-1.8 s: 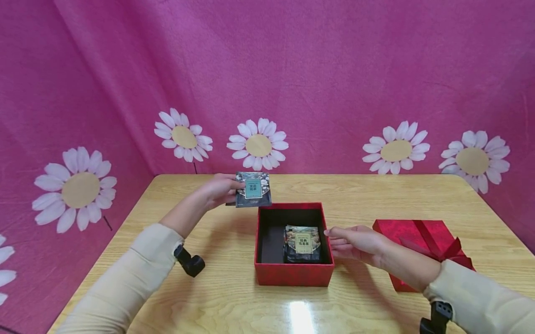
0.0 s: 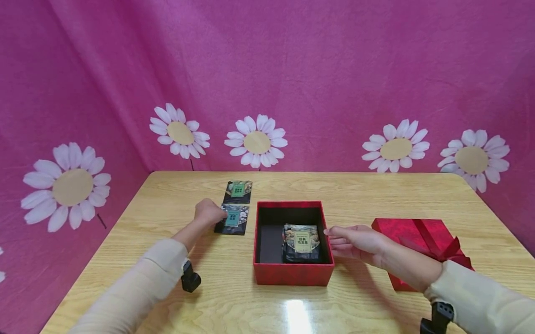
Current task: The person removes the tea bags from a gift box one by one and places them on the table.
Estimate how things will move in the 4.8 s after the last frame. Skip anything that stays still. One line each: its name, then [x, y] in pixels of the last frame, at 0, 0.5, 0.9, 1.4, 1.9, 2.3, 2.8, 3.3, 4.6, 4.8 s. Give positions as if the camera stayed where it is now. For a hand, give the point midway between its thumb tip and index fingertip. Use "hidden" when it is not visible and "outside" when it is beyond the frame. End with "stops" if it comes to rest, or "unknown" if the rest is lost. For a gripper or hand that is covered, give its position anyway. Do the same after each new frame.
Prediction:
tea bag with pale yellow label: [301, 243] [301, 243] [301, 243] [301, 243] [301, 243] [301, 243] [301, 243] [302, 243] [313, 237] [313, 234]
left hand: [228, 214] [226, 214] [226, 208] [241, 196] [262, 193] [279, 200] [293, 222] [293, 228] [315, 225] [315, 223]

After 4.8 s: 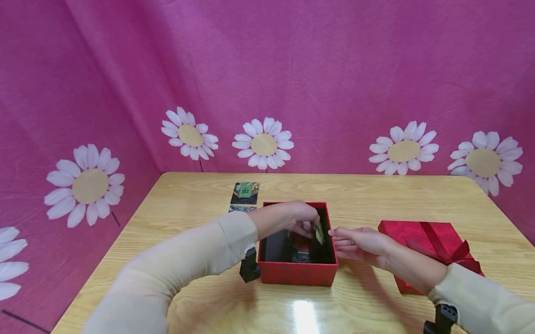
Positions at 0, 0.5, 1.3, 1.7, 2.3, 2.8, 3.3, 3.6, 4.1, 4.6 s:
tea bag with pale yellow label: [318, 235] [307, 227] [279, 212] [266, 206] [239, 207] [232, 226] [231, 244] [230, 251] stops
left hand: [320, 224] [305, 213] [276, 198] [261, 194] [235, 199] [227, 216] [229, 233] [229, 241] stops

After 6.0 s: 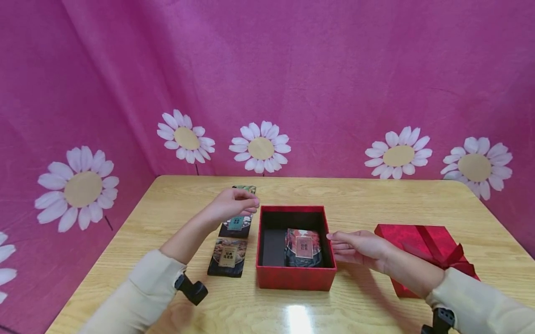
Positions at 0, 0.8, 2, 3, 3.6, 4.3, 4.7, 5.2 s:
tea bag with pink label: [303, 248] [303, 248] [311, 240] [319, 243] [312, 237] [302, 228] [293, 223] [281, 222]
left hand: [262, 201] [291, 214] [307, 223] [322, 232] unknown

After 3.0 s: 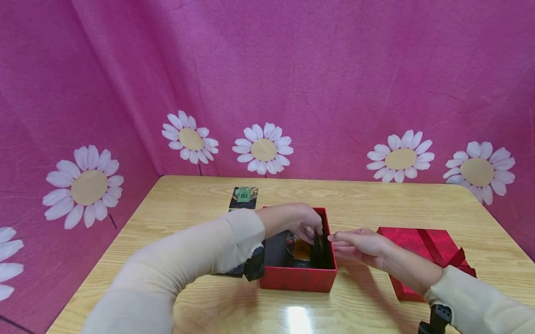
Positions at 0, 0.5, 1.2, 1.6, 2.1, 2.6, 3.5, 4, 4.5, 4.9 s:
tea bag with pink label: [320, 244] [314, 238] [304, 229] [295, 224] [283, 223] [263, 209] [236, 185] [224, 183] [222, 186] [216, 191]

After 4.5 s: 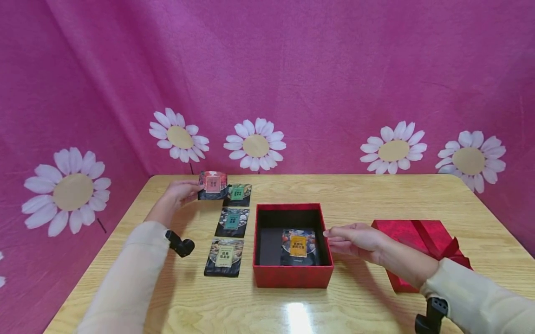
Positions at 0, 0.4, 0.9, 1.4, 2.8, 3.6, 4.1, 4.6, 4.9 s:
tea bag with pink label: [213, 186] [208, 190] [208, 192] [210, 192] [206, 195] stops
left hand: [209, 184] [204, 187] [204, 190] [206, 193] [211, 194] [233, 194] [255, 192] [285, 199] [294, 207]

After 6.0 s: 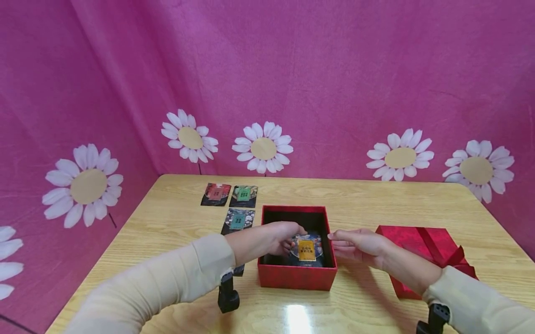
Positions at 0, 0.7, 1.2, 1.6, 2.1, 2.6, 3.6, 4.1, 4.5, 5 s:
tea bag with orange label: [306, 250] [309, 247] [315, 242] [317, 246] [313, 239] [310, 238] [295, 214] [276, 208] [261, 211] [241, 209]
left hand: [305, 233] [302, 225] [313, 223] [320, 234] [315, 227] [310, 228] [293, 202] [277, 201] [261, 202] [242, 202]

